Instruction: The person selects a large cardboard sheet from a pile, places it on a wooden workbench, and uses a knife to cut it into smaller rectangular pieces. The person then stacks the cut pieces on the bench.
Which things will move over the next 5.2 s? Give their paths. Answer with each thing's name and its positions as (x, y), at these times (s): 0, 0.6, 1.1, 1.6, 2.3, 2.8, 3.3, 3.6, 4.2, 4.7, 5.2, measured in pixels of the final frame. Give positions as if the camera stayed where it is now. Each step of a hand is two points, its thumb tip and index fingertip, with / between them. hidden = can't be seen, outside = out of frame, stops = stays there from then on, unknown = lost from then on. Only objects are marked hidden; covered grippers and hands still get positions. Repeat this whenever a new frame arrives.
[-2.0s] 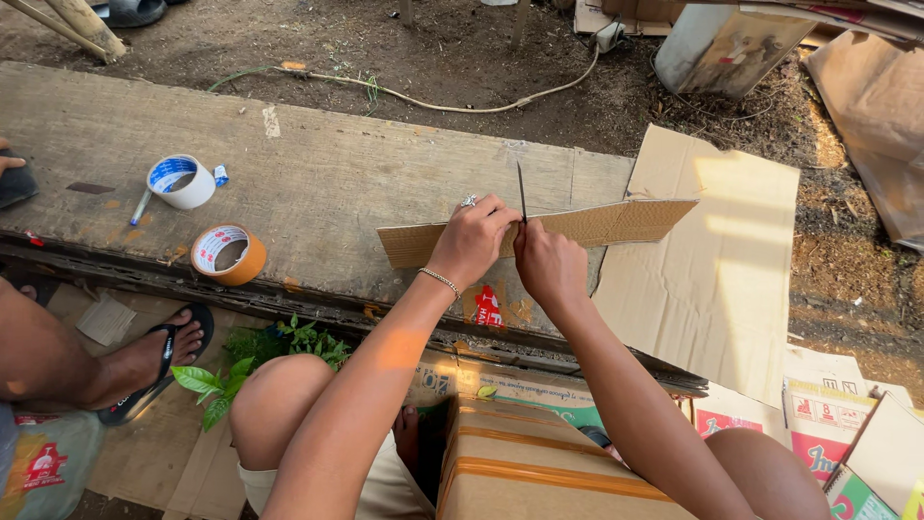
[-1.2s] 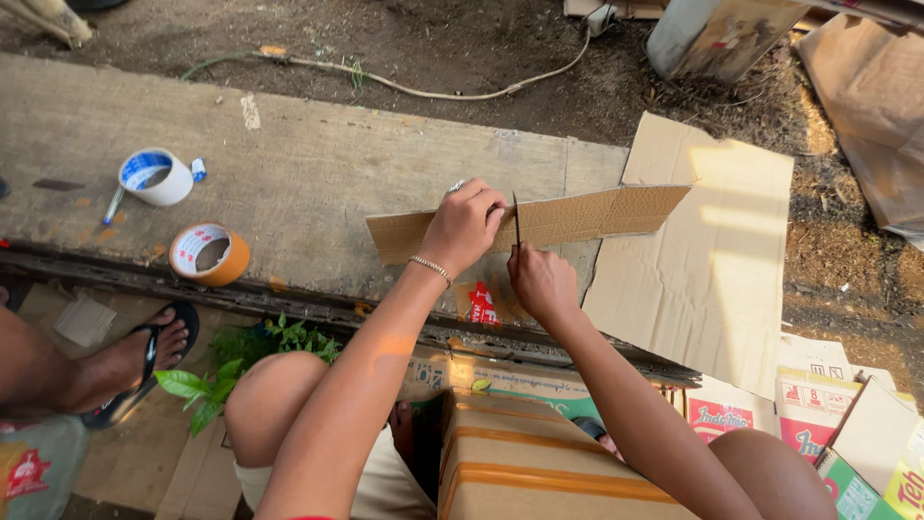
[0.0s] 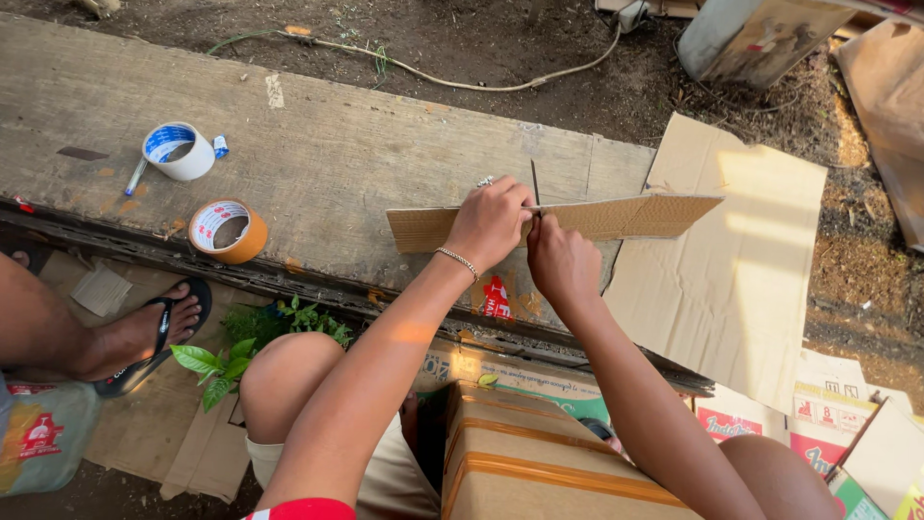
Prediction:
thin dark knife blade: (536, 189) (533, 226) (535, 237) (532, 233) (528, 222) (525, 222) (529, 232) (533, 241) (521, 232) (520, 244) (527, 265)
corrugated cardboard piece: (554, 222) (548, 214) (548, 214) (542, 210) (540, 210) (541, 208) (541, 208) (545, 213) (540, 213) (537, 216) (543, 222)
left hand: (529, 214)/(525, 209) (524, 203)/(521, 198) (537, 209)/(535, 190) (530, 204)/(522, 201) (528, 203)/(527, 204) (530, 207)/(524, 194) (536, 203)/(533, 185) (536, 214)/(531, 198) (526, 218)/(521, 203) stops
right hand: (533, 223)/(546, 238) (526, 243)/(537, 257) (529, 263)/(541, 279) (534, 254)/(548, 277) (531, 237)/(543, 260) (523, 223)/(532, 243) (530, 267)/(538, 281) (534, 270)/(548, 289) (517, 231)/(529, 252) (520, 259)/(528, 273) (528, 288)/(542, 305)

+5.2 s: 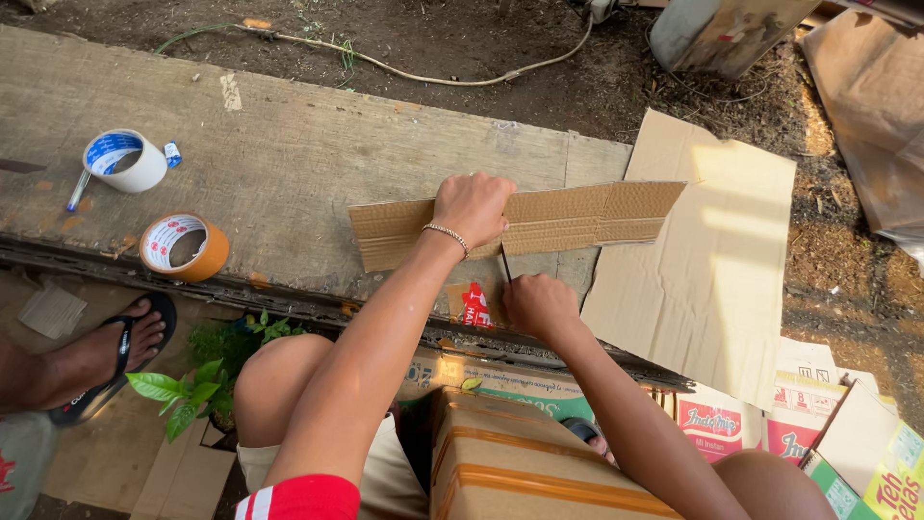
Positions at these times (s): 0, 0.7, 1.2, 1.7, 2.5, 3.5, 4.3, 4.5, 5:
thin dark knife blade: (505, 264) (504, 263) (507, 273) (511, 282) (577, 246) (692, 244) hidden hidden hidden
large cardboard sheet: (696, 257) (696, 257) (696, 257) (696, 257) (671, 257) (560, 292) (556, 282) (574, 284) (662, 263)
corrugated cardboard piece: (520, 221) (524, 229) (527, 228) (463, 221) (441, 210) (613, 200) (753, 192) (860, 181) (758, 203)
left hand: (505, 222)/(502, 203) (503, 231)/(505, 218) (498, 225)/(508, 214) (473, 221)/(465, 198) (425, 117)/(414, 115) (521, 208)/(482, 196) (491, 220)/(507, 209) (498, 209)/(513, 205) (529, 192)/(550, 206)
right hand: (507, 288)/(522, 305) (506, 284)/(516, 301) (504, 263)/(512, 274) (514, 308)/(531, 321) (574, 267)/(582, 256) (671, 241)/(640, 238) (786, 264)/(759, 259) (859, 281)/(831, 264) (784, 279)/(757, 263)

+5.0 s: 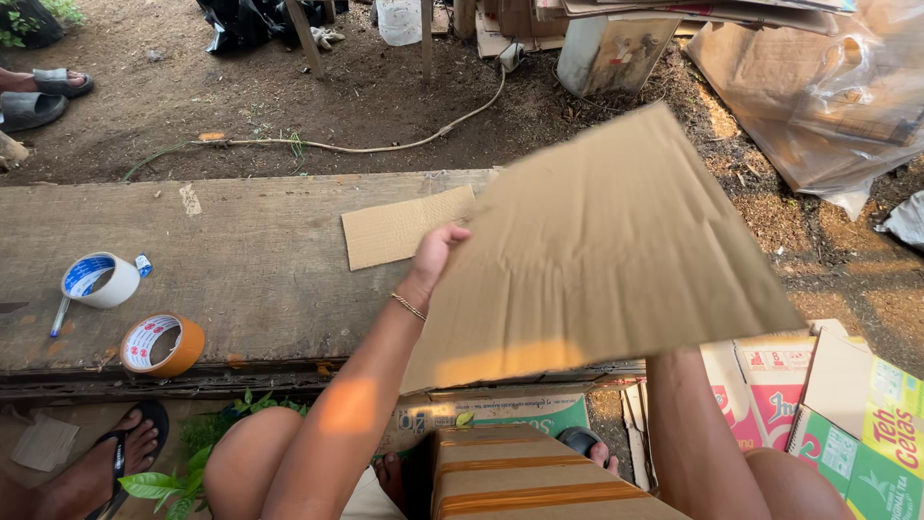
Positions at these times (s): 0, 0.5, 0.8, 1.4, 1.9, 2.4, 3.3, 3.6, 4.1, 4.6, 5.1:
thin dark knife blade: hidden (684, 233) (657, 231) (649, 241) (655, 243) (597, 238) (545, 251) (499, 269) (517, 266) (525, 256) (552, 246)
large cardboard sheet: (592, 260) (184, 102) (152, 209) (195, 243) (222, 247) stops
corrugated cardboard piece: (660, 190) (601, 221) (576, 227) (570, 240) (574, 242) (526, 273) (495, 287) (483, 273) (509, 277) stops
corrugated cardboard piece: (404, 228) (404, 228) (404, 228) (404, 228) (411, 220) (490, 293) (478, 246) (543, 257) (564, 254) stops
left hand: (466, 227)/(489, 234) (213, 183)/(201, 177) (246, 249)/(233, 252) (267, 234)/(200, 286) (453, 262)/(432, 234) (458, 266)/(451, 241) (464, 285)/(465, 262) (449, 285)/(421, 248) (504, 331)/(460, 252) (474, 337)/(460, 254) (475, 336)/(453, 258)
right hand: (707, 249)/(680, 241) (660, 236)/(632, 247) (634, 235)/(608, 248) (628, 245)/(603, 259) (636, 248)/(613, 259) (583, 260)/(568, 279) (538, 270)/(533, 265) (507, 287)/(506, 276) (523, 285)/(519, 272) (529, 278)/(528, 273) (550, 264)/(548, 255)

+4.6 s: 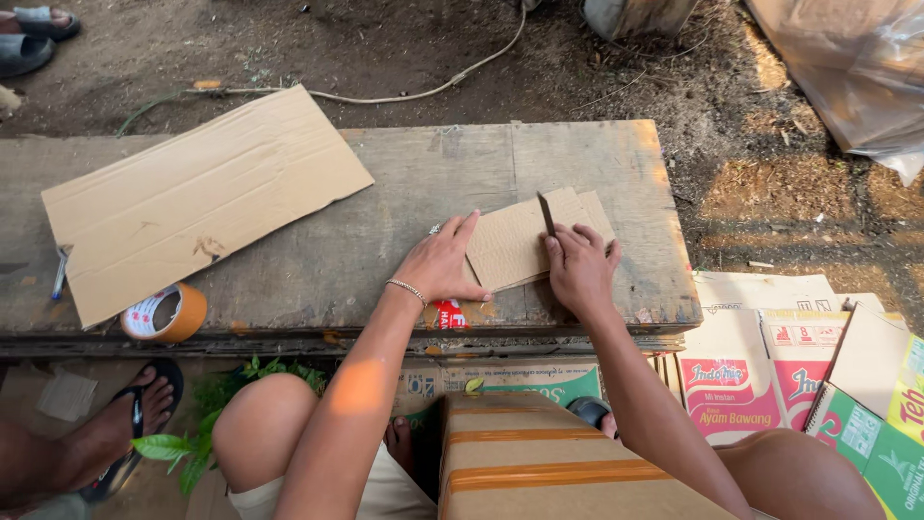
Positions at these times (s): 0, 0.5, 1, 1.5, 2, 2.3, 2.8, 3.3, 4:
thin dark knife blade: (546, 215) (577, 205) (581, 209) (577, 211) (577, 210) (575, 212) (563, 226) stops
left hand: (487, 305)/(473, 212) (487, 303)/(464, 217) (484, 302)/(458, 215) (452, 281)/(462, 230) (452, 276)/(462, 234) (453, 279)/(460, 237) (460, 276)/(461, 235) (480, 294)/(466, 228) (518, 263)/(502, 216)
right hand: (549, 241)/(548, 235) (574, 225)/(572, 215) (576, 234)/(580, 233) (578, 231)/(577, 237) (577, 230)/(574, 233) (574, 232)/(571, 234) (564, 246)/(569, 236) stops

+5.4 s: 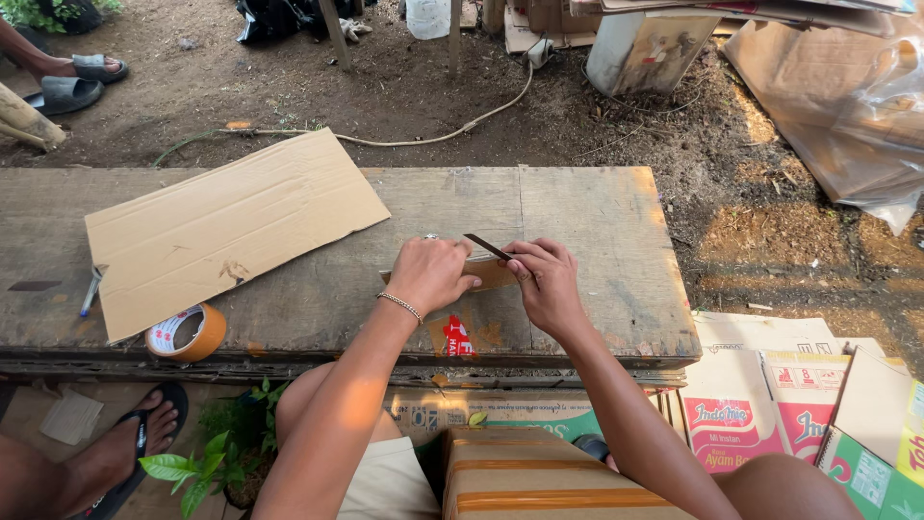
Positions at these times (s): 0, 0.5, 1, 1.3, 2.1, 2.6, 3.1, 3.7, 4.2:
thin dark knife blade: (489, 247) (594, 240) (572, 242) (543, 235) (535, 227) (534, 246) (534, 260) (532, 241) (534, 240)
right hand: (511, 264)/(504, 261) (608, 249)/(587, 277) (552, 268)/(554, 292) (539, 267)/(551, 285) (532, 259)/(543, 280) (529, 276)/(543, 294) (535, 288)/(550, 314) (537, 271)/(549, 294) (533, 272)/(544, 291)

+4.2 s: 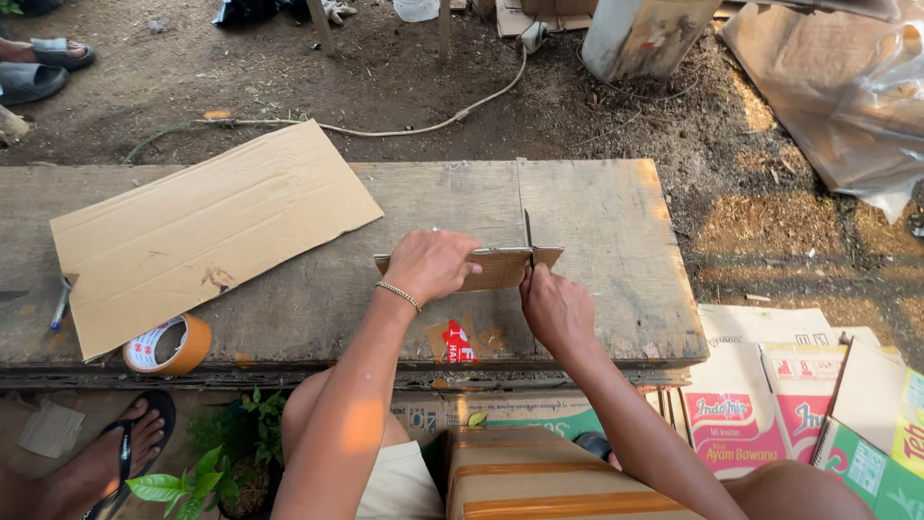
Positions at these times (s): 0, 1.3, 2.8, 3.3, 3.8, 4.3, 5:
thin dark knife blade: (530, 238) (522, 246) (521, 248) (524, 275) (527, 284) (527, 277) hidden
small cardboard scrap: (547, 259) (547, 259) (547, 259) (547, 259) (547, 259) (547, 259) (549, 286)
right hand: (529, 271)/(541, 289) (524, 272)/(538, 298) (519, 276)/(535, 301) (526, 300)/(538, 315) (528, 306)/(549, 328) (527, 284)/(540, 304) (524, 298)/(537, 308)

